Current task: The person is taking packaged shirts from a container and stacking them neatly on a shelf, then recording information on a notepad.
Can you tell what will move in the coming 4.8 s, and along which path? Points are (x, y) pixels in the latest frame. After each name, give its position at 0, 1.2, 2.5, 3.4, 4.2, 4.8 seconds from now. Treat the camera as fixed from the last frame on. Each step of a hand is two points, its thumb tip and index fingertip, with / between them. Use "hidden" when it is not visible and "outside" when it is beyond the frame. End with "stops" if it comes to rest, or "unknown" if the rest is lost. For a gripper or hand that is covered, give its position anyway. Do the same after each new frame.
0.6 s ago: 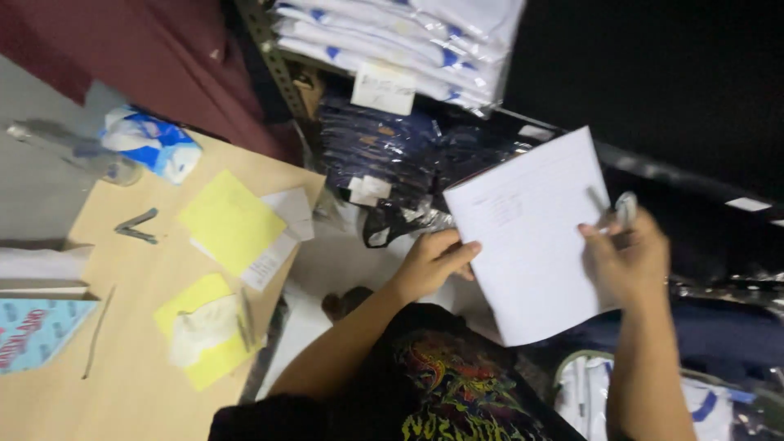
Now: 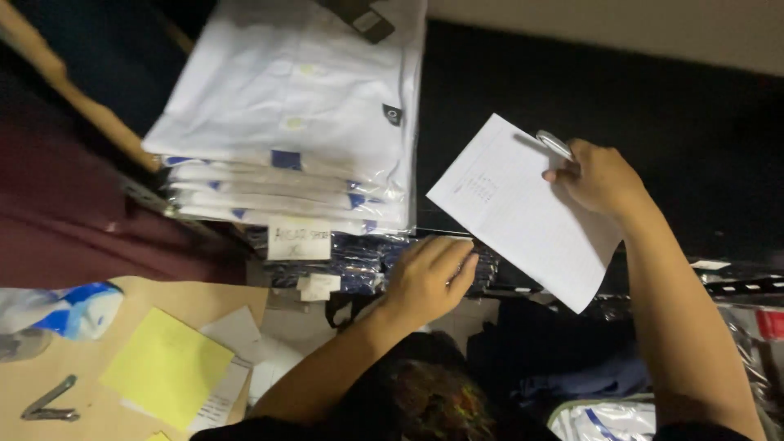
white lined notepad: (529, 211) (512, 193) stops
silver pen: (555, 146) (548, 167) (553, 174) (552, 178) stops
left hand: (473, 255)/(472, 246) (490, 232)/(484, 212) (488, 226)/(479, 217) (479, 221)/(488, 212) stops
right hand: (550, 175)/(562, 173) (498, 192)/(495, 185) (496, 193)/(513, 198) (490, 196)/(513, 202) stops

